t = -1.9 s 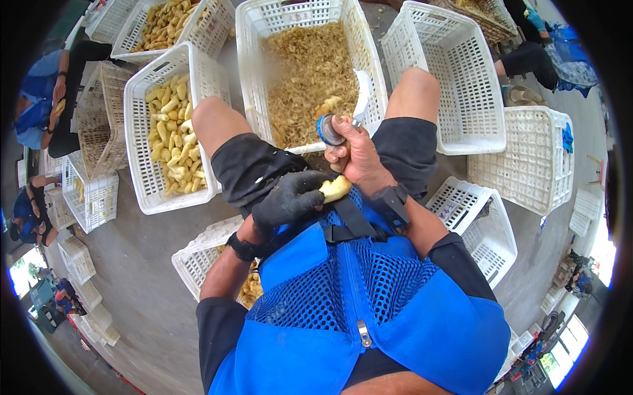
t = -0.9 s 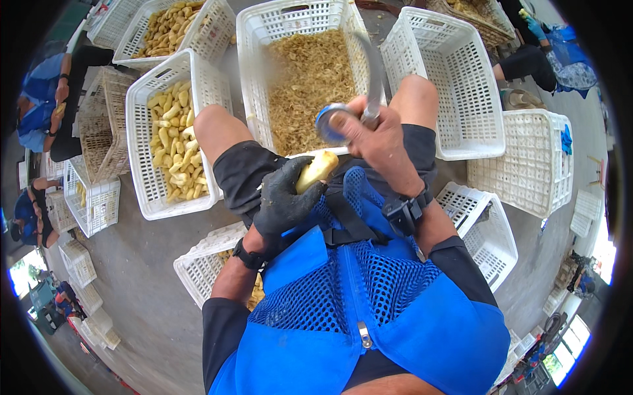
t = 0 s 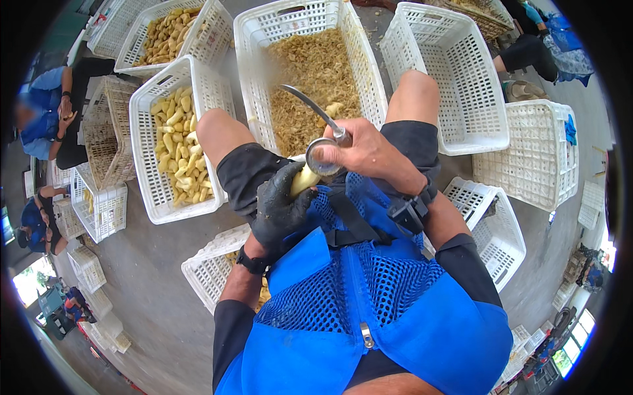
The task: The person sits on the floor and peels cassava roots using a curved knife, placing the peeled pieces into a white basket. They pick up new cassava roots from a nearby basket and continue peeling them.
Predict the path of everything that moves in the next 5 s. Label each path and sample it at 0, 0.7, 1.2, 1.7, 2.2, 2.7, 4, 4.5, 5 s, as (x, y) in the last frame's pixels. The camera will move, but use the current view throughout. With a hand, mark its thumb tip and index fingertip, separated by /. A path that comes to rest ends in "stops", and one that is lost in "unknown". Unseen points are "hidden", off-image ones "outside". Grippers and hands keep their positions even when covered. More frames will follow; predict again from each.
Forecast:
pale yellow root piece: (306, 178) (301, 171) (289, 172) (285, 166) (284, 161) (280, 160) (284, 173) stops
curved knife: (321, 116) (350, 90) (308, 112) (351, 88) (324, 100) (330, 100) (293, 122) (288, 120) (330, 92)
round metal scraper with blue rim: (323, 156) (331, 138) (309, 158) (335, 115) (305, 141) (317, 116) (292, 161) (288, 160) (311, 129)
left hand: (315, 188)/(303, 165) (304, 184)/(293, 163) (297, 180)/(290, 161) (291, 179)/(286, 163) (281, 168)/(293, 166) (267, 172)/(287, 167) (262, 167)/(297, 184) (259, 164)/(292, 174) (261, 163)/(289, 164)
right hand: (319, 152)/(329, 149) (326, 132)/(331, 134) (307, 155)/(314, 151) (330, 111)/(336, 116) (303, 140)/(308, 136) (312, 114)/(320, 114) (286, 158)/(296, 151) (283, 160)/(298, 155) (305, 127)/(316, 127)

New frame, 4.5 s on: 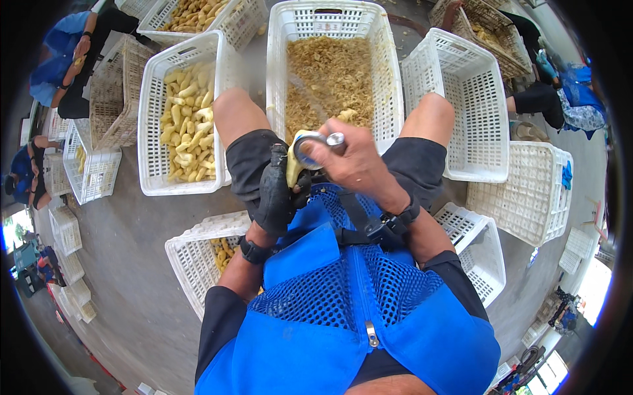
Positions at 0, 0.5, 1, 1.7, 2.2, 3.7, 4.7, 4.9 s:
pale yellow root piece: (295, 161) (299, 160) (297, 165) (285, 153) (274, 153) (260, 147) (267, 150) (273, 152)
curved knife: (319, 113) (364, 95) (318, 129) (325, 119) (332, 112) (351, 99) (341, 101) (332, 107)
round metal scraper with blue rim: (311, 151) (338, 126) (317, 153) (309, 158) (305, 154) (318, 137) (318, 142) (306, 152)
left hand: (278, 150)/(307, 166) (280, 149)/(306, 156) (301, 174)/(305, 159) (271, 150)/(293, 151) (256, 153)/(278, 146) (243, 146)/(265, 146) (246, 146)/(271, 149) (250, 147)/(276, 142)
right hand: (307, 149)/(321, 149) (334, 122)/(342, 126) (314, 153)/(325, 147) (305, 148)/(314, 157) (302, 143)/(310, 155) (317, 124)/(323, 139) (314, 131)/(324, 142) (302, 139)/(310, 152)

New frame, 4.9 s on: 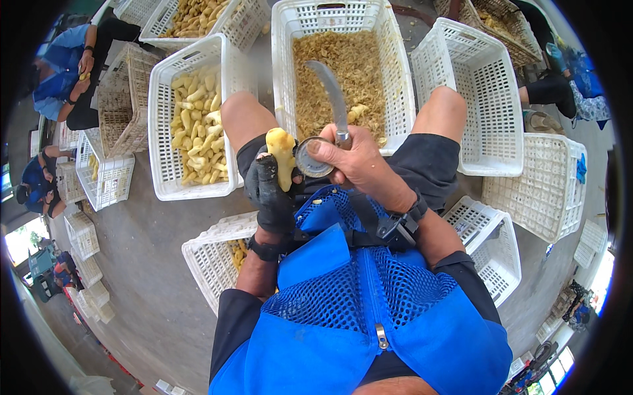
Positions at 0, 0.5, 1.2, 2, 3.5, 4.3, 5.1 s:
pale yellow root piece: (282, 157) (293, 160) (283, 154) (294, 151) (313, 159) (314, 159) (322, 174)
curved knife: (338, 110) (349, 96) (342, 117) (363, 102) (410, 84) (425, 77) (392, 67)
round metal scraper with blue rim: (315, 157) (331, 140) (316, 157) (327, 148) (367, 120) (382, 105) (372, 102)
left hand: (258, 155)/(285, 146) (272, 161)/(290, 147) (281, 156)/(276, 143) (308, 162)/(306, 144) (297, 151)/(314, 153) (310, 167)/(320, 156) (325, 181)/(322, 162)
right hand: (309, 144)/(319, 156) (327, 131)/(338, 143) (314, 138)/(321, 156) (324, 140)/(328, 145) (362, 115)/(370, 119) (382, 100)/(386, 103) (361, 100)/(370, 103)

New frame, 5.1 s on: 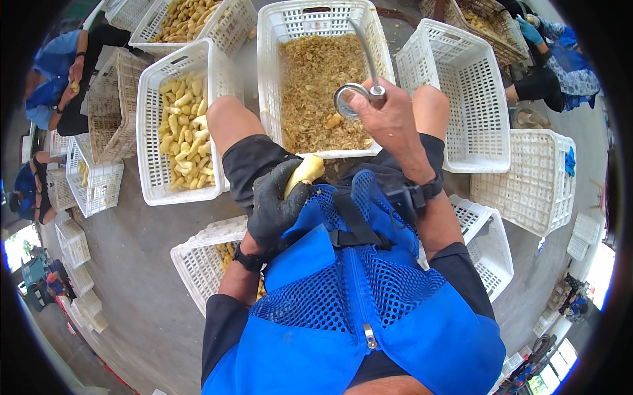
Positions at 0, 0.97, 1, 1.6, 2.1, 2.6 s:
pale yellow root piece: (305, 174) (296, 161) (296, 160) (292, 152) (285, 150) (283, 161)
curved knife: (371, 66) (381, 96) (378, 97) (327, 110) (356, 90) (347, 98)
round metal scraper with blue rim: (352, 102) (345, 142) (342, 143) (321, 137) (318, 132) (332, 117)
left hand: (308, 181)/(305, 163) (298, 170)/(301, 153) (299, 170)/(302, 152) (296, 161)/(293, 148) (287, 160)/(286, 145) (287, 168)/(276, 149)
right hand: (341, 100)/(350, 103) (343, 131)/(347, 141) (341, 132)/(345, 142) (322, 132)/(337, 134) (315, 122)/(324, 135) (323, 112)/(338, 117)

